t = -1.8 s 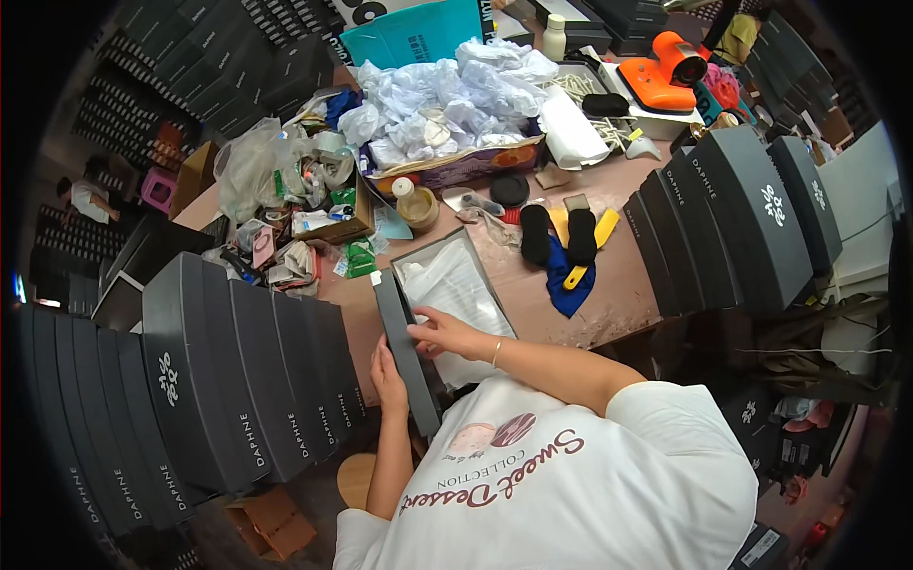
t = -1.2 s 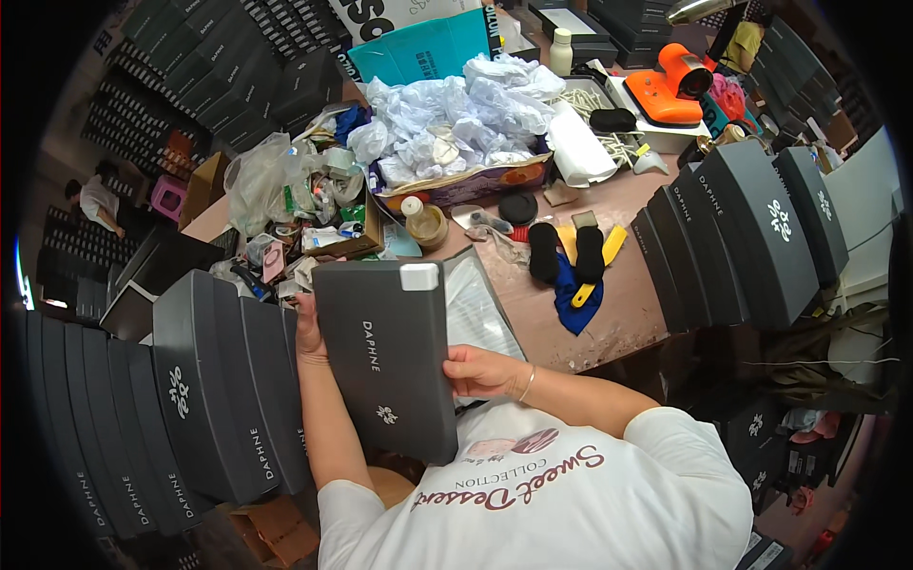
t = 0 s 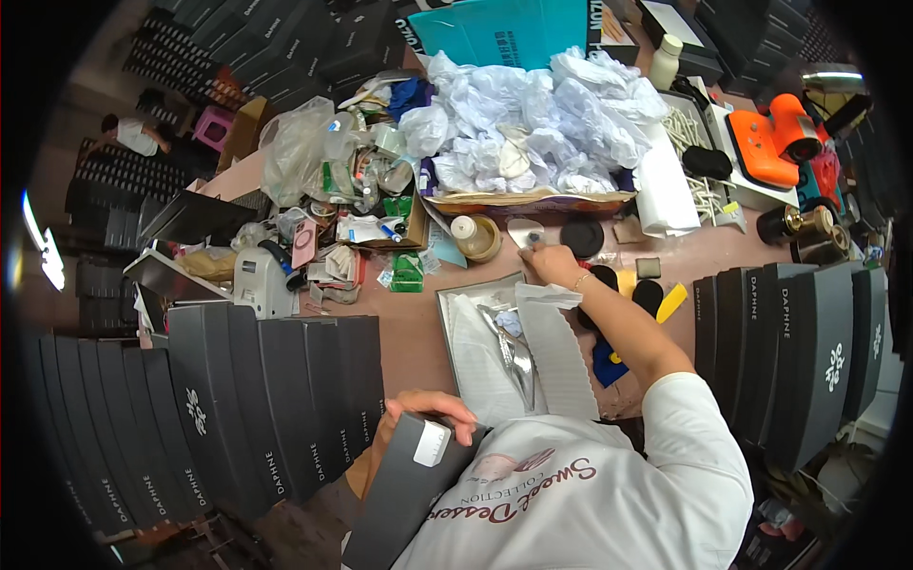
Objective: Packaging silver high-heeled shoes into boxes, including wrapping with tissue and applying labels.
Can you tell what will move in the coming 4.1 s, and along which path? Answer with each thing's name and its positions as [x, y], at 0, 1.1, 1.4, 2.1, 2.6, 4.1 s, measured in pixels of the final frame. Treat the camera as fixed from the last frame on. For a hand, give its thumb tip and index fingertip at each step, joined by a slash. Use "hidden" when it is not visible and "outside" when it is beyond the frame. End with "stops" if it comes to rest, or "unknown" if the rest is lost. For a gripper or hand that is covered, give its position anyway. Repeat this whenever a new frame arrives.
dark gray DAPHNE shoebox lid: [404, 492] [396, 439] [392, 440] [395, 460] [431, 461] [349, 513]
white sticker label: [431, 443] [412, 387] [411, 385] [401, 404] hidden [355, 501]
stained whitish rag: [529, 256] [512, 225] [505, 213] [458, 309] [408, 411] [386, 492]
bottle of yellowish liquid with white cap: [475, 237] [466, 242] [480, 231] [474, 235] [446, 269] [446, 269]
left hand: [378, 396]/[468, 422] [370, 354]/[437, 355] [366, 345]/[434, 350] [342, 379]/[406, 356] [397, 361]/[454, 351] [298, 454]/[346, 401]
right hand: [533, 262]/[531, 258] [474, 243]/[462, 220] [508, 219]/[512, 191] [480, 219]/[474, 204] [429, 422]/[405, 421] [401, 472]/[361, 477]

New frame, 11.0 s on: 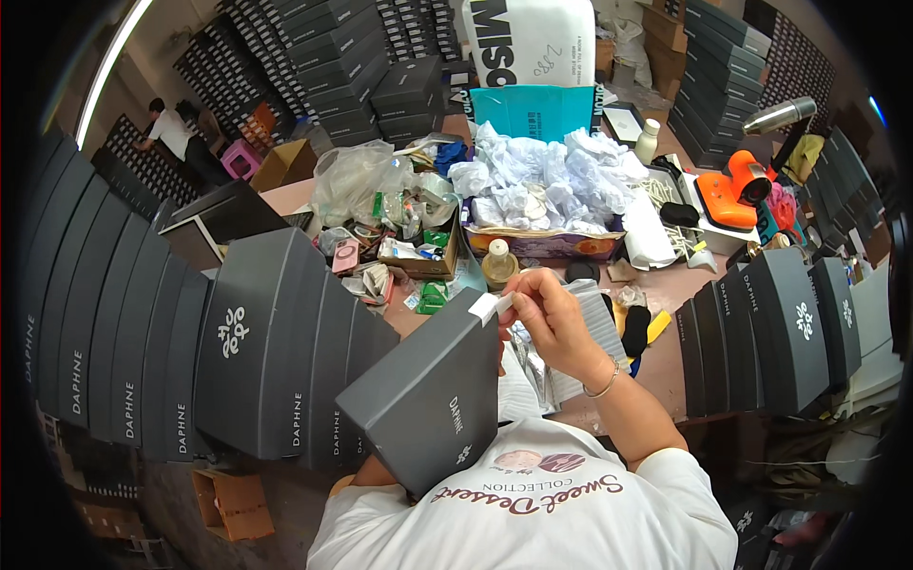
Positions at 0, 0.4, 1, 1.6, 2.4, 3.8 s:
dark gray DAPHNE shoebox lid: hidden [429, 398] [430, 420] [450, 407] [515, 401] [525, 400]
white sticker label: [488, 306] [499, 326] [494, 358] [502, 332] [526, 342] [550, 334]
right hand: [515, 299]/[514, 292] [525, 294]/[528, 287] [620, 309]/[629, 293] [565, 304]/[547, 303] [563, 342]/[561, 337] [566, 355]/[570, 346]

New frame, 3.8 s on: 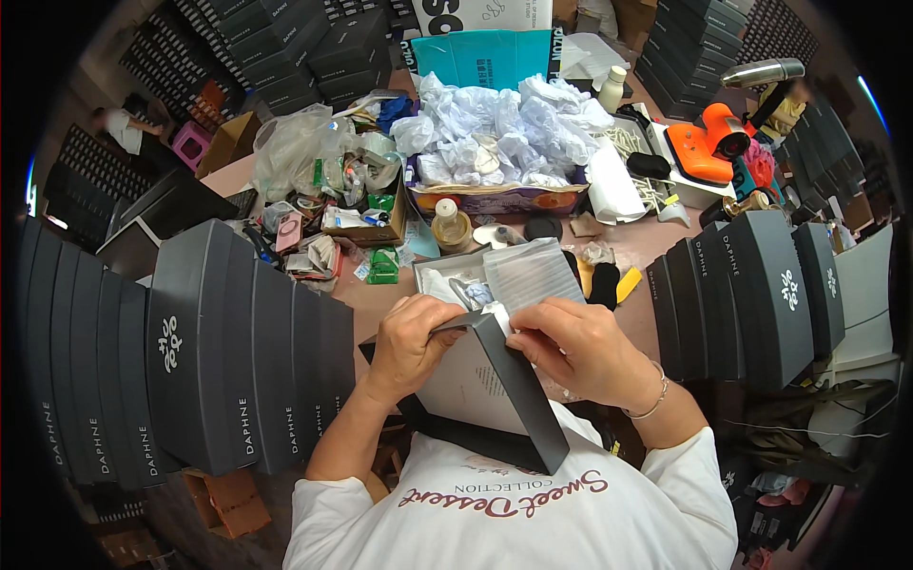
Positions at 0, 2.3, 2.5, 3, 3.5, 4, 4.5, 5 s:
white sticker label: [498, 316] [518, 317] [515, 312] [518, 316] [539, 329] [543, 311] [549, 302] [522, 286]
left hand: [466, 331]/[460, 311] [481, 332]/[469, 313] [480, 328]/[468, 312] [483, 331]/[471, 316] [482, 326]/[471, 313] [487, 330]/[476, 314] [475, 330]/[488, 302] [471, 337]/[485, 311]
right hand: [519, 340]/[523, 330] [547, 342]/[543, 326] [536, 346]/[538, 327] [540, 339]/[546, 327] [544, 319]/[550, 310] [551, 291]/[556, 281] [554, 278]/[562, 265] [522, 262]/[532, 250]

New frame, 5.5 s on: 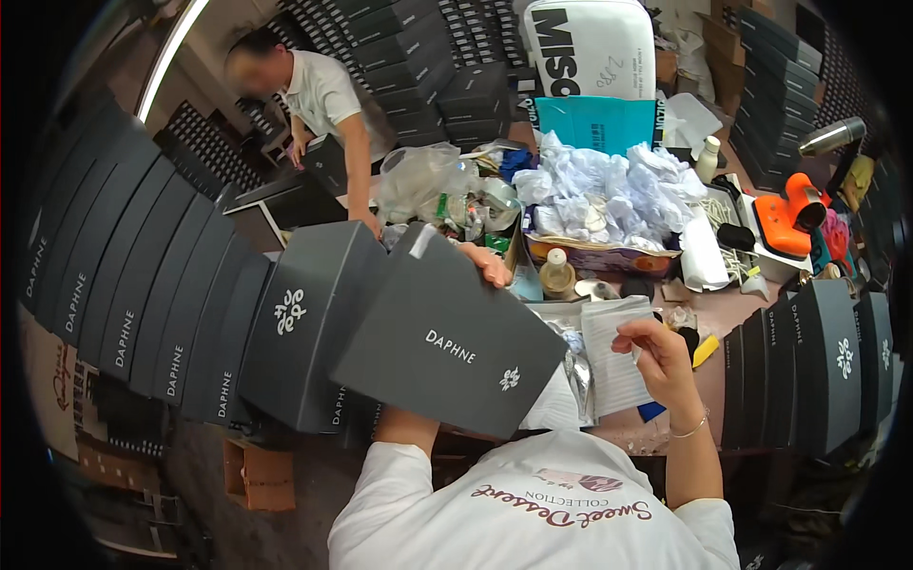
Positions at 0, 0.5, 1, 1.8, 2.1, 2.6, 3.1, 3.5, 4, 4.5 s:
dark gray DAPHNE shoebox lid: [445, 336] [480, 390] [485, 396] [489, 397] [490, 400] [486, 394] [479, 427] [475, 461] [533, 545] outside
white sticker label: [422, 242] [526, 337] [550, 355] [558, 358] [551, 360] [549, 379] [596, 413] [622, 431] [662, 471] [656, 513]
left hand: [438, 271]/[484, 267] [527, 328]/[569, 336] [532, 323]/[575, 329] [528, 318]/[578, 319] [525, 318]/[578, 318] [520, 318]/[577, 317] [486, 320]/[563, 369] [618, 415]/[620, 432] [653, 473]/[647, 481] [653, 516]/[657, 513]
right hand: [636, 347]/[621, 328] [554, 337]/[546, 306] [568, 347]/[567, 335] [573, 343]/[575, 332] [578, 346]/[578, 340] [576, 361]/[575, 355] [613, 337]/[623, 336] [635, 423]/[642, 424] [677, 468]/[677, 467] [677, 502]/[672, 494]

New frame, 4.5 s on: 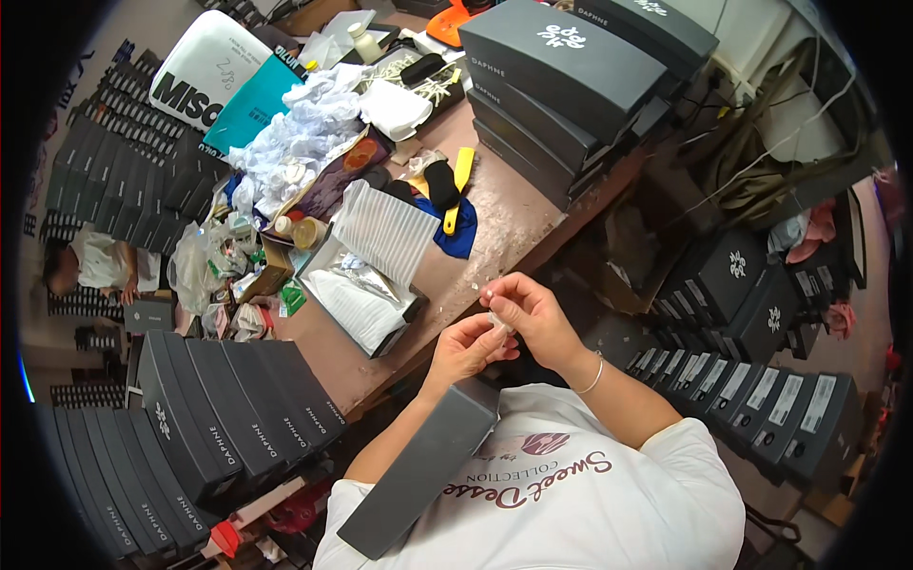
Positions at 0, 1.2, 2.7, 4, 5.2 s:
dark gray DAPHNE shoebox lid: [421, 467] [482, 435] [554, 356] [358, 300] [342, 322]
gray shoebox with silver shoes: [359, 296] [359, 296] [359, 296] hidden [345, 327]
white sticker label: [496, 322] [560, 319] hidden hidden hidden
left hand: [497, 327]/[507, 321] [560, 321]/[564, 308] [577, 268]/[582, 272] [328, 325]/[333, 328] [329, 310]/[306, 306]
right hand: [497, 297]/[491, 294] [578, 329]/[577, 322] [600, 288]/[600, 287] [384, 292]/[396, 293] [334, 214]/[338, 216]

